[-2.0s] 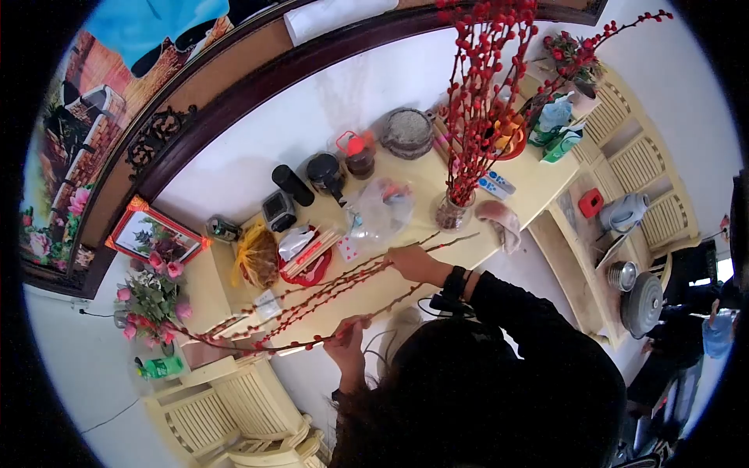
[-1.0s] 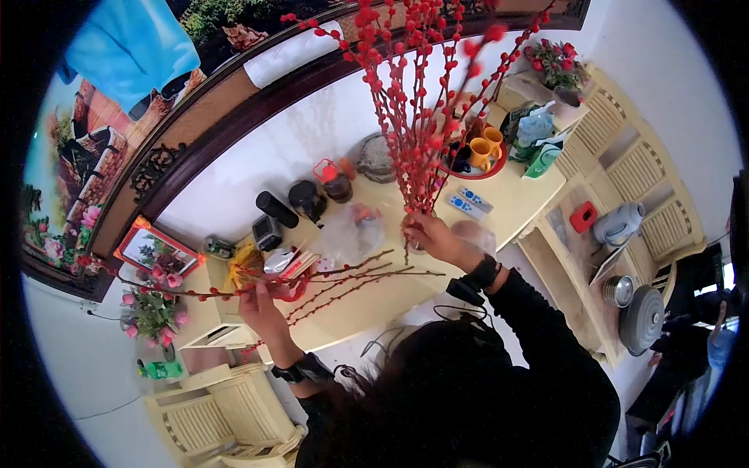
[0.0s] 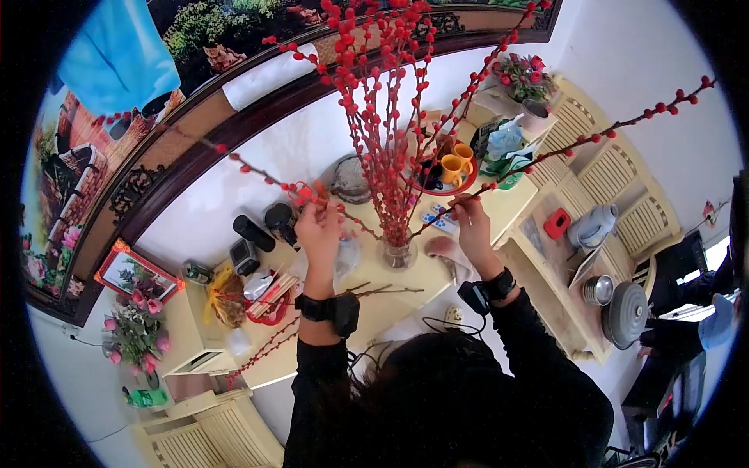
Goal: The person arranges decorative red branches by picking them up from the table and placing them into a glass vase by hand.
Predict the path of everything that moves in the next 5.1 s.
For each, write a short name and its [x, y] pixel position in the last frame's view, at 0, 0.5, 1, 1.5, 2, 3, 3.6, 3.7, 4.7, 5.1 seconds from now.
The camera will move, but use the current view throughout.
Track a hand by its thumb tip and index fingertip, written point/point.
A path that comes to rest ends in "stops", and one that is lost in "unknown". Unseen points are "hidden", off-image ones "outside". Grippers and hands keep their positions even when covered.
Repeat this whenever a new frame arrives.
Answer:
red berry branch: [263, 174] [294, 111] [327, 114] [338, 120] [334, 128] [329, 127] [340, 118] stops
red berry branch: [562, 152] [543, 127] [524, 117] [517, 122] [496, 123] [481, 122] [470, 123] [462, 119] [449, 113] [453, 114]
left hand: [331, 201]/[333, 205] [357, 174]/[351, 184] [359, 182]/[353, 188] [359, 182]/[352, 187] [356, 189]/[351, 194] [356, 184]/[357, 190] [366, 185]/[363, 189] stops
right hand: [459, 207]/[456, 198] [446, 203]/[447, 195] [440, 204]/[444, 192] [433, 205]/[438, 193] [428, 205]/[431, 197] [427, 202]/[429, 192] [420, 211]/[423, 206] [418, 211]/[421, 205] [411, 202]/[416, 196] [411, 209]/[415, 201]

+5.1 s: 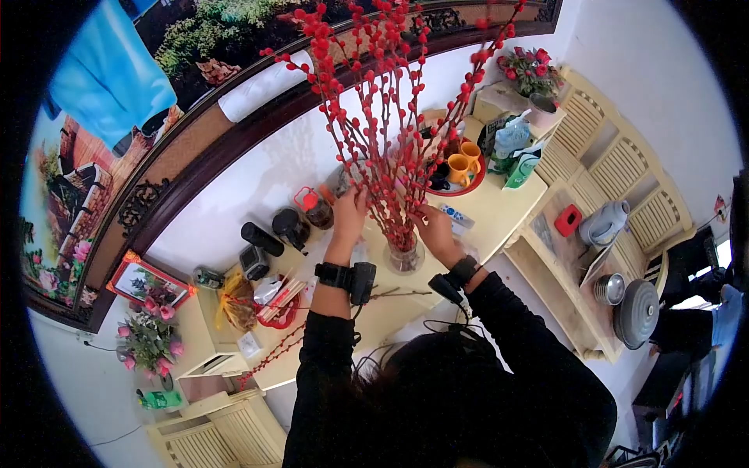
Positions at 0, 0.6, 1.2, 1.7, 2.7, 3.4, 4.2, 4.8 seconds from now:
red berry branch: [334, 124] [335, 123] [334, 117] [331, 115] [325, 118] [287, 140] [248, 213] [217, 241]
red berry branch: [453, 117] [458, 115] [454, 107] [449, 107] [427, 104] hidden hidden hidden
left hand: [364, 191]/[362, 195] [364, 190]/[362, 192] [364, 189]/[362, 190] [368, 197]/[367, 199] [369, 200]/[365, 203] [356, 194]/[356, 197] [331, 217]/[336, 214] [339, 217]/[341, 213]
right hand: [413, 216]/[416, 208] [412, 219]/[416, 213] [409, 220]/[415, 216] [410, 219]/[415, 215] [411, 218]/[414, 213] [412, 222]/[427, 190] [385, 216]/[417, 182] [394, 217]/[417, 187]

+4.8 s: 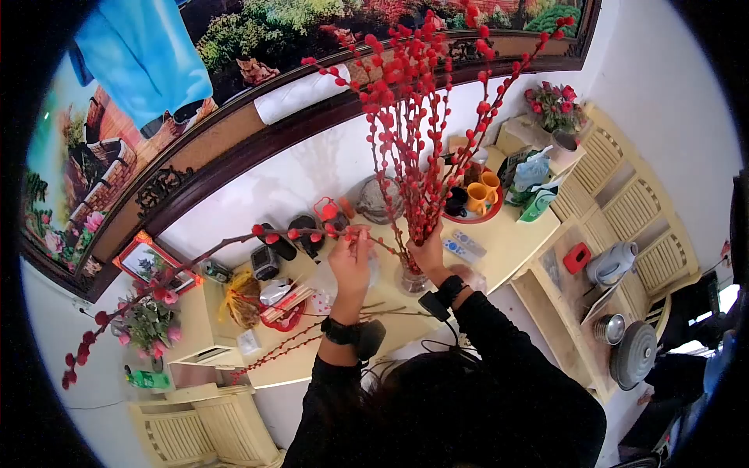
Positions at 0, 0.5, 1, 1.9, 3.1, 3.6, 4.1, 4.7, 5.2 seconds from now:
red berry branch: [240, 239] [264, 214] [268, 197] [292, 164] [328, 150] [306, 158] [324, 159] [302, 191] [292, 190]
left hand: [363, 232]/[365, 229] [378, 234]/[376, 234] [379, 235]/[377, 235] [378, 224]/[380, 225] [395, 234]/[394, 233] [383, 228]/[383, 228] [385, 233]/[386, 232] [379, 238]/[380, 239] [378, 239]/[377, 236]

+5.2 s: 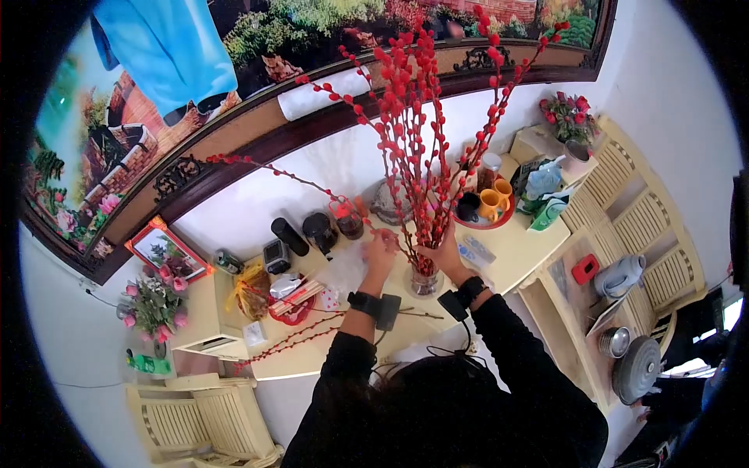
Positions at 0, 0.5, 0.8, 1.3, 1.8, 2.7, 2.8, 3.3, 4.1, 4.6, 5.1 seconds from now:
red berry branch: [310, 185] [349, 160] [331, 169] [325, 176] [357, 152] [324, 161] stops
red berry branch: [325, 331] [325, 331] [325, 331] [325, 331] [325, 331] [325, 331] [325, 331] [325, 331] [244, 304] [242, 285] [246, 270]
left hand: [391, 237]/[390, 234] [402, 230]/[394, 222] [401, 233]/[388, 222] [357, 195]/[337, 186] [378, 184]/[367, 164] [338, 282]/[340, 281] [324, 318]/[329, 323] [316, 333]/[321, 332] [297, 349]/[304, 346] [298, 341]/[302, 339] [303, 320]/[309, 314]
right hand: [418, 246]/[445, 212] [422, 249]/[444, 218] [430, 247]/[448, 223] [437, 246]/[456, 225] [443, 247]/[461, 227] [462, 272]/[474, 262] [456, 283]/[467, 272] [383, 308]/[380, 298] [369, 320]/[370, 314] [367, 320]/[368, 319] [384, 317]/[383, 315]

